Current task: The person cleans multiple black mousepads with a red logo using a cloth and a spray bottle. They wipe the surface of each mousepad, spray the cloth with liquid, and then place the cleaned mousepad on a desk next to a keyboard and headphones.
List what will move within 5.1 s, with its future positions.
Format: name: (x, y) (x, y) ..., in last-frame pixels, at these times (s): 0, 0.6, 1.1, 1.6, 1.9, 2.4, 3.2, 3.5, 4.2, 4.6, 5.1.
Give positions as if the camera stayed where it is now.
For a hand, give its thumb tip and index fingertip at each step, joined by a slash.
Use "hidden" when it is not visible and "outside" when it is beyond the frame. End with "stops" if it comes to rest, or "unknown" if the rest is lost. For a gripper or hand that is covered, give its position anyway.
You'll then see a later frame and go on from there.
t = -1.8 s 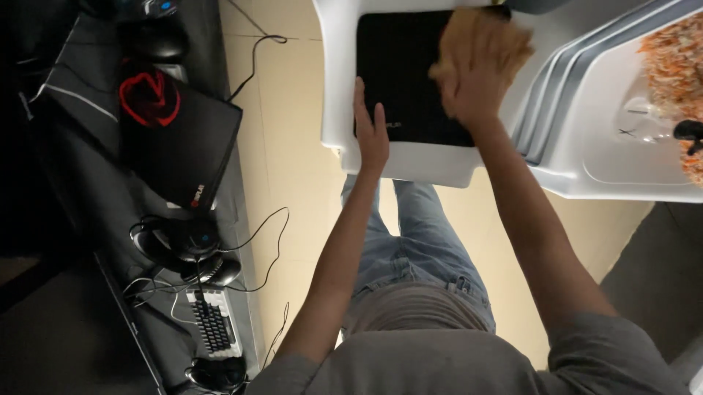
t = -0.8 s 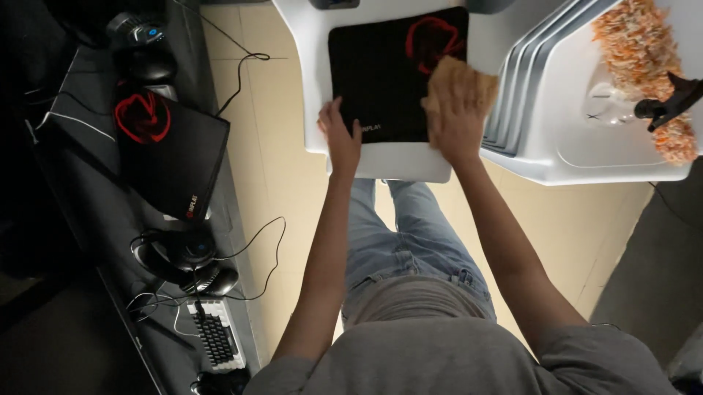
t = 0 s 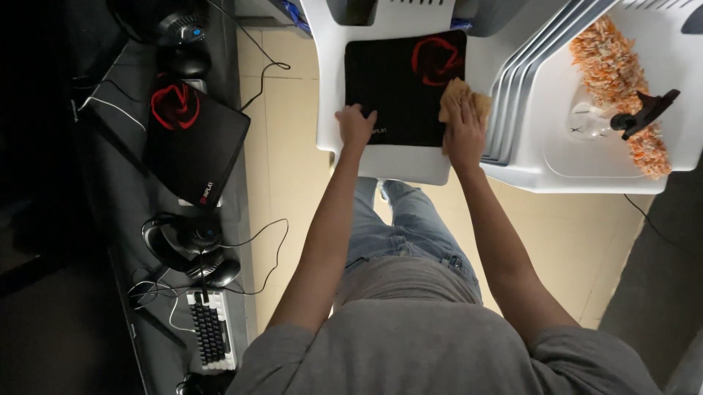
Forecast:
tan cleaning cloth: (465, 104) (399, 154) (278, 171) (269, 178) (304, 179) (348, 146) (342, 153) (337, 95) (348, 92) (353, 117) (341, 125)
black mousepad with large red logo: (403, 90) (351, 124) (205, 184) (154, 171) stops
left hand: (374, 114)/(360, 109) (359, 148)/(352, 128) (213, 211)/(202, 200) (233, 220)/(194, 220) (270, 202)/(257, 187) (323, 159)/(312, 145) (304, 154)/(302, 139) (312, 153)/(300, 136) (298, 151)/(295, 135) (303, 148)/(298, 131) (314, 149)/(298, 130)
right hand: (450, 121)/(450, 97) (401, 134)/(392, 133) (278, 149)/(266, 154) (269, 155)/(260, 162) (313, 157)/(303, 160) (329, 170)/(325, 145) (325, 176)/(314, 157) (319, 111)/(313, 88) (343, 107)/(340, 89) (325, 136)/(334, 105) (323, 148)/(320, 120)

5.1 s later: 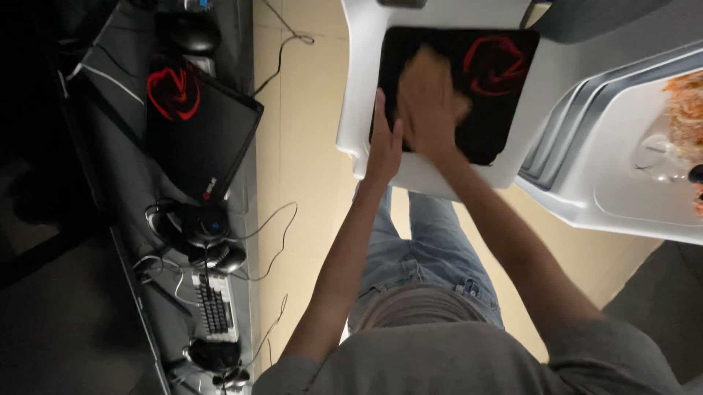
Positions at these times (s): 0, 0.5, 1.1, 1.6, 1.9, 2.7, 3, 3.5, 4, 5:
tan cleaning cloth: (431, 88) (499, 43) (440, 136) (440, 49) (504, 113) (492, 176) (477, 192) (411, 223) (359, 224) (326, 222)
black mousepad with large red logo: (458, 94) (458, 94) (458, 94) (458, 94) (458, 94) (461, 119) (435, 146) (330, 214) (291, 216) (203, 155)
left hand: (399, 120)/(379, 93) (413, 137)/(393, 99) (398, 125)/(379, 103) (394, 119)/(378, 101) (408, 122)/(389, 103) (425, 139)/(414, 127) (442, 193)/(436, 172) (342, 255)/(339, 244) (273, 273)/(266, 260) (319, 218)/(314, 201)
right hand: (403, 114)/(405, 79) (458, 53)/(478, 9) (416, 149)/(427, 125) (410, 72)/(416, 40) (467, 127)/(484, 102) (494, 152)/(521, 128) (464, 166)/(453, 144) (387, 218)/(363, 204) (336, 212)/(334, 216) (339, 228)/(328, 194)

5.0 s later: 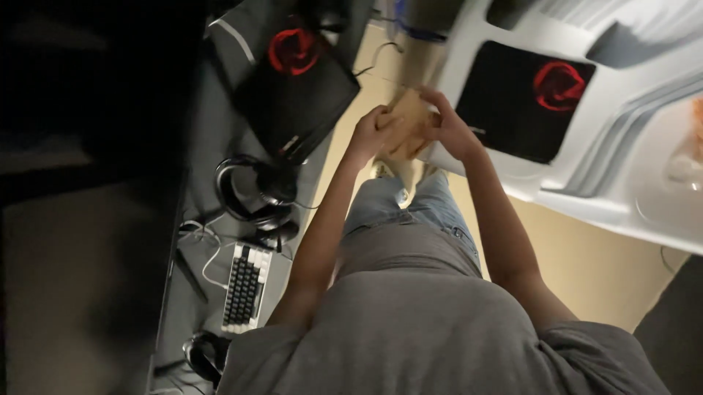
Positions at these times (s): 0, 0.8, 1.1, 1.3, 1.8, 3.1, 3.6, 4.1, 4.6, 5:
tan cleaning cloth: (406, 126) (555, 54) (514, 49) (510, 44) (490, 29) (542, 30) (526, 91) (464, 40) (551, 45) (536, 87)
left hand: (400, 121)/(393, 111) (503, 70)/(517, 47) (454, 80)/(453, 55) (452, 74)/(445, 48) (446, 59)/(434, 49) (466, 89)/(460, 42) (470, 71)/(458, 26) (444, 50)/(431, 35) (441, 60)/(429, 39) (444, 63)/(437, 41)
right hand: (422, 128)/(423, 88) (561, 86)/(571, 66) (519, 71)/(531, 50) (492, 47)/(529, 21) (463, 24)/outside (513, 26)/outside (500, 86)/(522, 62) (434, 49)/(444, 11) (535, 33)/(554, 1) (531, 87)/(537, 64)

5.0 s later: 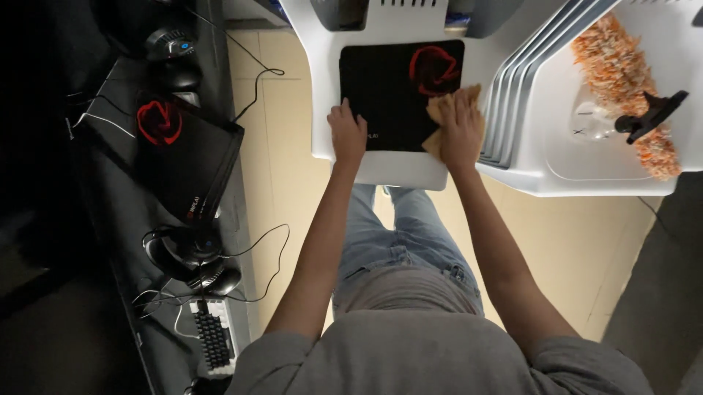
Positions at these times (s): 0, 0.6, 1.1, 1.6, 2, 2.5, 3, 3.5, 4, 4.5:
tan cleaning cloth: (453, 118) (452, 138) (453, 146) (409, 154) (340, 186) (271, 171) (285, 187) (348, 182) (447, 151) (508, 129)
black mousepad with large red logo: (400, 95) (404, 100) (405, 99) (346, 177) (239, 229) (199, 235) (190, 138) stops
left hand: (360, 117)/(345, 99) (363, 110)/(346, 93) (365, 110)/(355, 106) (362, 172)/(354, 166) (275, 212)/(263, 213) (221, 245)/(209, 245) (257, 207)/(243, 191) (339, 190)/(332, 177) (439, 165)/(439, 147) (506, 132)/(509, 110)
right hand: (448, 119)/(445, 98) (450, 139)/(446, 121) (453, 145)/(465, 123) (411, 152)/(404, 135) (324, 196)/(311, 191) (270, 162)/(268, 143) (289, 188)/(285, 162) (348, 189)/(356, 173) (485, 160)/(503, 147) (587, 120)/(650, 131)

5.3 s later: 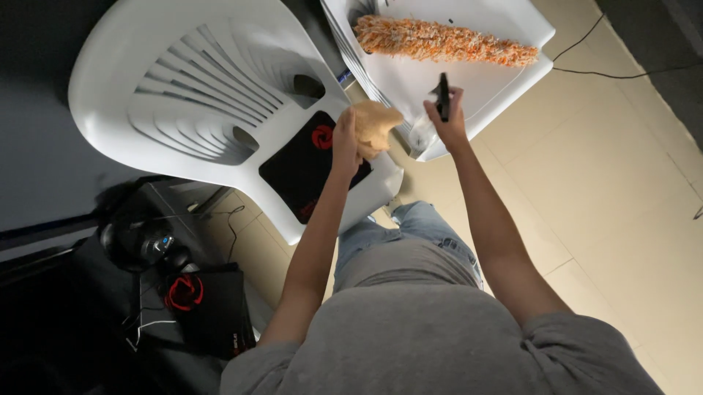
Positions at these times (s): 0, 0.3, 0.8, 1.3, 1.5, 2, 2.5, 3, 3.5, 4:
tan cleaning cloth: (375, 127) (384, 107) (386, 91) (393, 73) (402, 66) (398, 62) (389, 69) (391, 110) (384, 112) (386, 115)
clear spray bottle with black trigger: (433, 115) (430, 148) (427, 156) (424, 157) (436, 157) (440, 150) (432, 154) (437, 51) (427, 28) (428, 41)
left hand: (349, 110)/(356, 107) (365, 100)/(373, 99) (371, 75)/(375, 82) (384, 65)/(385, 50) (389, 77)/(391, 64) (372, 69)/(386, 65) (380, 79)/(374, 79) (385, 101)/(388, 98) (374, 108)/(380, 99) (374, 119)/(384, 108)
right hand: (424, 100)/(438, 90) (420, 140)/(421, 118) (421, 148)/(417, 138) (420, 148)/(415, 136) (427, 146)/(424, 138) (438, 139)/(428, 122) (425, 141)/(419, 134) (429, 55)/(456, 25) (423, 59)/(442, 43) (420, 65)/(447, 33)

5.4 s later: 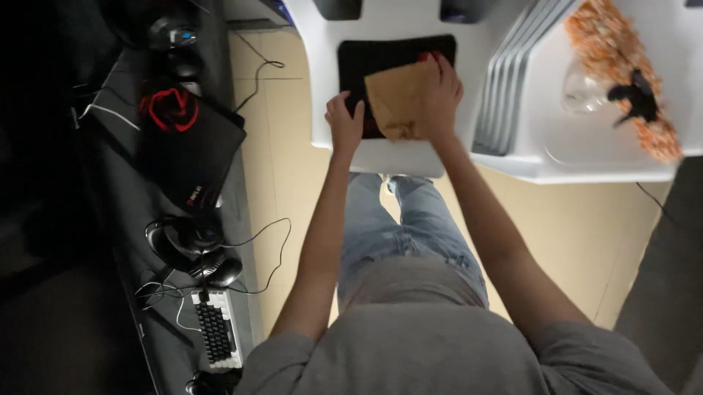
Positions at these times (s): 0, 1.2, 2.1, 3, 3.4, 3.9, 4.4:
tan cleaning cloth: (400, 101) (374, 34) (415, 94) (367, 94) (444, 90) (443, 70) (374, 158)
black mousepad with small round red logo: (390, 86) (390, 86) (390, 86) (390, 86) (390, 86) (371, 114) (294, 148)
left hand: (361, 102)/(348, 93) (334, 103)/(329, 86) (374, 117)/(347, 81) (333, 108)/(335, 98) (355, 110)/(342, 98) (357, 124)/(348, 111) (315, 163)/(303, 143)
right hand: (415, 93)/(427, 63) (351, 57)/(345, 27) (392, 108)/(400, 76) (350, 107)/(355, 77) (419, 107)/(428, 69) (440, 85)/(442, 67) (363, 139)/(353, 132)

